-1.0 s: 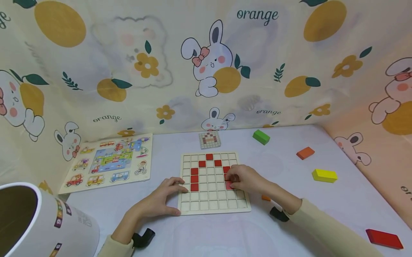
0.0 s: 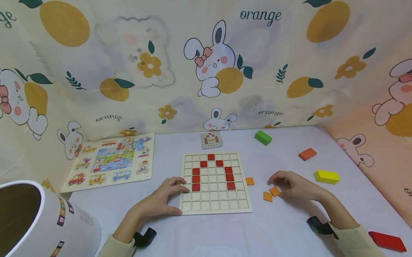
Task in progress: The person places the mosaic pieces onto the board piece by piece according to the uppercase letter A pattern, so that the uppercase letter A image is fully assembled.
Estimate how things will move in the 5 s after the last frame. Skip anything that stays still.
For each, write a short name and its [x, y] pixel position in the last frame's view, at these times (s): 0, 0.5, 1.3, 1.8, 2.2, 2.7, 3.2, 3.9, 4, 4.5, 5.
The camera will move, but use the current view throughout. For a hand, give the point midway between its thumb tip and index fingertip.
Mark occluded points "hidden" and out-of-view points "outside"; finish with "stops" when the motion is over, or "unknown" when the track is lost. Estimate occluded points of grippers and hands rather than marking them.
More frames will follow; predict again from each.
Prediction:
orange square mosaic tile: [275, 191] [275, 191] [212, 176] [204, 178] stops
orange square mosaic tile: [268, 196] [268, 196] [268, 196] [268, 196] [268, 196] [268, 196] [268, 196] [268, 199] [268, 199] [248, 185] [214, 177]
right hand: [276, 189] [278, 190] [215, 175] [207, 176] [207, 177] [221, 168] [261, 186] [267, 198] [268, 198] [250, 185] [218, 175]

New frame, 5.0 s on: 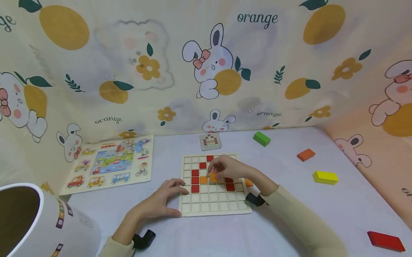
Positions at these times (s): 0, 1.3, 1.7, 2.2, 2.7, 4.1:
orange square mosaic tile: [249, 183] [249, 183] [249, 183] [250, 183] [251, 182] [220, 178]
right hand: [217, 176] [233, 170] [250, 176] [251, 182] [252, 183] [223, 177]

